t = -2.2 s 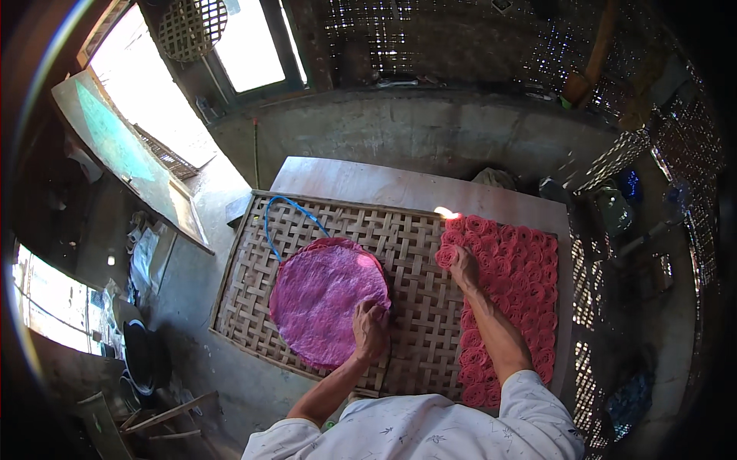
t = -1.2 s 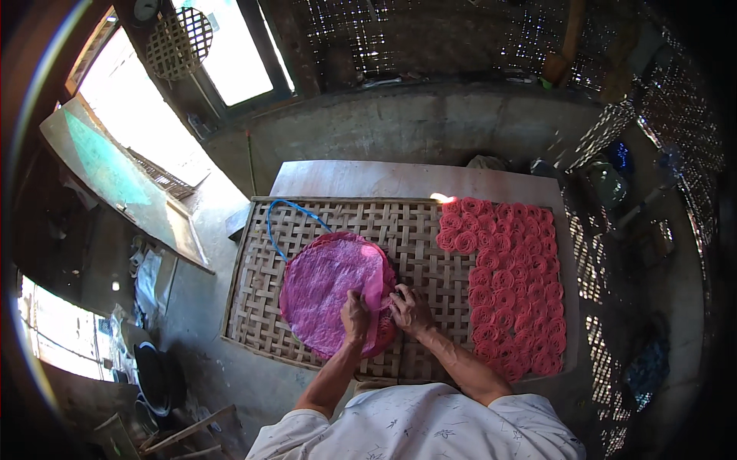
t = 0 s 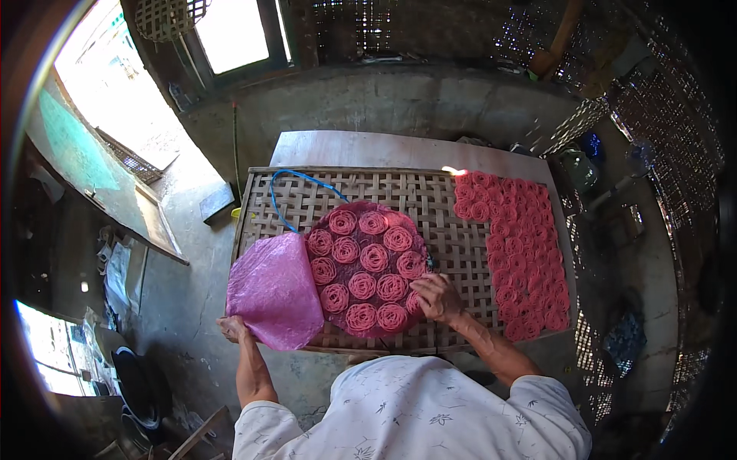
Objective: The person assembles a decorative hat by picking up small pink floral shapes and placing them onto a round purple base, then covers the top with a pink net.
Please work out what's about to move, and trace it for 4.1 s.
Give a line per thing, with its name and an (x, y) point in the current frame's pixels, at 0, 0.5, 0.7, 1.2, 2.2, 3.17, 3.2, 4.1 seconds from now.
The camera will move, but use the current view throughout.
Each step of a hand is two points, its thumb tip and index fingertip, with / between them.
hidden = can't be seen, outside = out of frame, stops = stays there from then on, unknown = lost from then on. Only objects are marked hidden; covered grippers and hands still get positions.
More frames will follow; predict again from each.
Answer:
pink rosette: (415, 304) (413, 305) (412, 307) (460, 268) (482, 225) stops
pink rosette: (391, 287) (391, 287) (391, 287) (389, 289) hidden (458, 230) (458, 228) (461, 225)
left hand: (229, 321)/(225, 321) (359, 289)/(355, 272) (383, 290)/(383, 271) (380, 288)/(375, 276) (414, 315)/(410, 307) (382, 323)/(377, 305) (381, 322)/(377, 306) (431, 340)/(430, 330)
right hand: (419, 299)/(414, 286) (419, 303)/(412, 294) (417, 304)/(414, 297) (460, 272)/(461, 266) (426, 298)/(428, 306) (461, 223)/(458, 220) (460, 220)/(456, 216) (421, 323)/(425, 336)

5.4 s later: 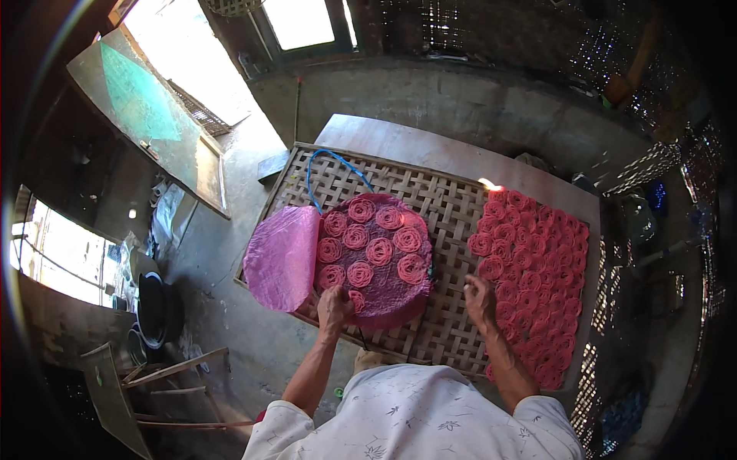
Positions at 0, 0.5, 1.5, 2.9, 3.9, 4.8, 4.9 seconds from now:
pink rosette: (354, 301) (395, 288) (471, 258) stops
pink rosette: (359, 274) (359, 274) (362, 276) (485, 284) stops
pink rosette: (332, 276) (332, 276) (332, 276) (332, 276) (334, 276) (337, 290) (337, 292)
left hand: (349, 300)/(343, 299) (404, 351)/(407, 340) (368, 278)/(358, 274) (324, 275)/(317, 267) (335, 276)/(328, 276) (330, 301)/(333, 291) (328, 307)/(331, 298)
right hand: (469, 287)/(471, 275) (403, 324)/(401, 328) (472, 267)/(475, 260) (492, 287)/(496, 275) (428, 304)/(428, 295) (377, 326)/(373, 302) (377, 327)/(374, 303)

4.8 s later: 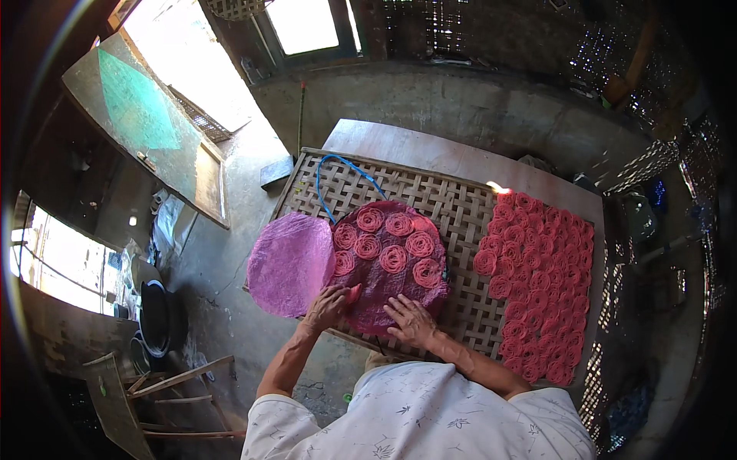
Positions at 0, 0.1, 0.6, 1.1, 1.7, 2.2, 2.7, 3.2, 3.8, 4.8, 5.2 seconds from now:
round red net: (386, 271) (386, 272) (387, 273) (387, 273) (387, 273) (387, 270) (384, 275) (396, 282) (412, 286) stops
pink rosette: (351, 296) (351, 298) (328, 334) (455, 302) (473, 280) (481, 279) stops
pink rosette: (427, 273) (427, 273) (427, 273) (427, 273) (424, 275) (425, 274) (436, 275) (458, 298) (508, 303) (498, 308) (498, 308)
pink rosette: (393, 259) (393, 259) (393, 259) (393, 259) (393, 259) (393, 259) (393, 259) (393, 259) (426, 277) (431, 286) (450, 301)
left hand: (343, 307)/(346, 297) (341, 313)/(344, 304) (327, 329)/(326, 324) (432, 334)/(444, 316) (416, 275)/(412, 265) (419, 266)/(411, 267) (434, 295)/(431, 287) (404, 290)/(399, 271) (413, 282)/(417, 264) (421, 295)/(418, 289) (412, 297)/(409, 279)
right hand: (391, 331)/(387, 307) (391, 331)/(387, 308) (387, 328)/(388, 307) (453, 300)/(449, 299) (477, 284)/(480, 284) (466, 281)/(473, 274) (433, 272)/(432, 283) (466, 290)/(463, 292) (516, 298)/(509, 299) (431, 291)/(430, 295) (451, 296)/(447, 298)

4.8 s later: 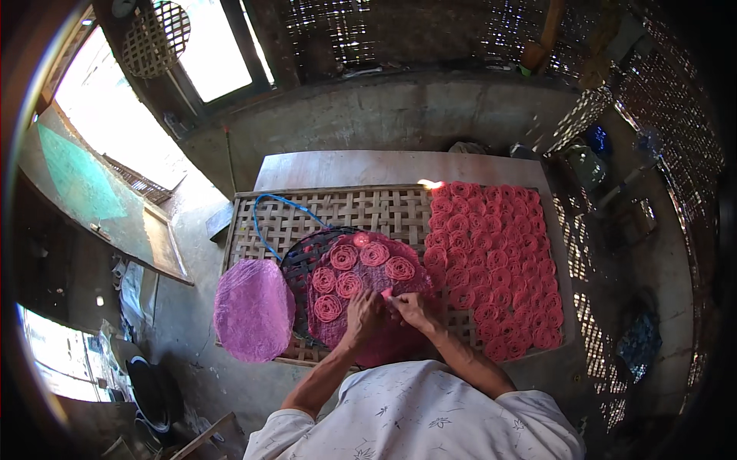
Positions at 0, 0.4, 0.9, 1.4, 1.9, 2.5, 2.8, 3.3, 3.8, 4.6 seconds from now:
round red net: (370, 298) (369, 297) (377, 299) (370, 289) (361, 283) (368, 282) (350, 290) (354, 291) (362, 285) (360, 292)
pink rosette: (386, 297) (405, 307) (442, 278) (431, 200) (421, 188) stops
pink rosette: (343, 256) (343, 256) (343, 256) hidden hidden (373, 252) (416, 223) (421, 206) (416, 202) (416, 202)
pink rosette: (324, 279) (324, 279) (324, 279) hidden hidden hidden (308, 299) (298, 302) (326, 283) (385, 233)
pink rosette: (349, 285) (349, 285) (349, 285) hidden hidden hidden (328, 290) (322, 294) (334, 284) (354, 268)
pink rosette: (328, 307) (328, 307) (328, 307) hidden hidden hidden (330, 322) (318, 323) (323, 320) (332, 315)
pink rosette: (374, 254) (374, 254) (374, 254) hidden hidden hidden (323, 254) (325, 256) (323, 250) (328, 254)
pink rosette: (400, 268) (400, 268) (400, 268) (380, 253) (369, 252) (357, 250) (351, 250) (354, 251) (350, 247) (356, 250)
left hand: (381, 307)/(377, 302) (373, 311)/(365, 296) (325, 263)/(322, 261) (314, 265)/(317, 264) (317, 265)/(313, 269) (324, 265)/(327, 268) (285, 279)/(289, 282) (290, 307)/(299, 311) (323, 287)/(329, 289) (295, 306)/(305, 314)
right hand: (390, 301)/(391, 304) (411, 300)/(409, 303) (446, 281)/(447, 275) (432, 198)/(432, 196) (366, 238)/(367, 231) (391, 247)/(386, 249) (418, 215)/(415, 217) (435, 206)/(434, 200) (328, 289)/(332, 277) (400, 219)/(397, 223)

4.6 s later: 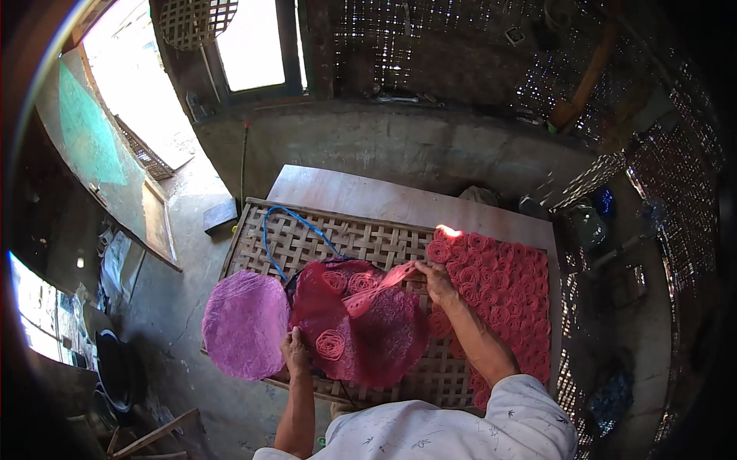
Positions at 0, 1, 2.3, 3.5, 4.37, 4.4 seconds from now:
pink rosette: (398, 274) (429, 271) (423, 234) stops
pink rosette: (360, 302) hidden (363, 342) (418, 250) stops
pink rosette: (329, 344) (321, 351) (321, 351) (326, 351) (324, 360) (324, 361)
left hand: (293, 329)/(301, 339) (423, 294)/(420, 284) (355, 331)/(353, 324) (320, 358)/(312, 343) (328, 363)/(322, 358) (328, 363)/(322, 358)
right hand: (417, 263)/(412, 266) (441, 262)/(443, 256) (427, 240)/(426, 235) (424, 249)/(421, 246) (334, 362)/(330, 354) (335, 364)/(332, 358)

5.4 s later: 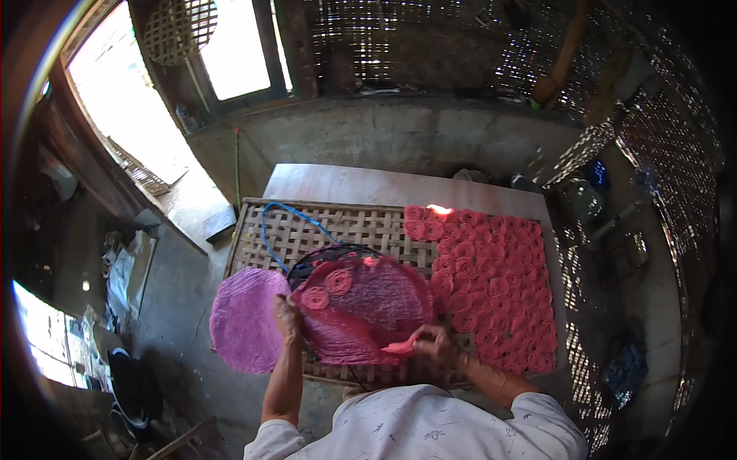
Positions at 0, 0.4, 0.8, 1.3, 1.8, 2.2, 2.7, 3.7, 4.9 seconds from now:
round red net: (363, 310) (354, 323) (357, 328) (363, 326) (366, 328) (377, 325) (368, 326) (372, 328) (316, 317)
pink rosette: (398, 347) (440, 248) (429, 244) (432, 244) (433, 245) (433, 245) (433, 245) hidden hidden
pink rosette: (314, 298) (302, 313) (305, 321) (306, 297) (326, 303) (338, 307) (363, 303) (411, 247) (412, 244)
pink rosette: (339, 281) (322, 294) (320, 305) (322, 301) hidden hidden hidden (330, 302) (428, 253)
left hand: (290, 298)/(287, 301) (280, 309)/(283, 318) (287, 319)/(296, 327) (297, 310)/(306, 317) (314, 311)/(321, 317) (334, 312)/(338, 317) (313, 316)/(316, 323) (315, 319)/(313, 321) (248, 325)/(253, 301)
right hand: (414, 346)/(411, 344) (441, 255)/(442, 255) (429, 253)/(428, 251) (434, 256)/(433, 243) (354, 312)/(358, 302) (346, 320)/(345, 313) (382, 296)/(378, 298) (410, 253)/(410, 246) (438, 246)/(431, 249)

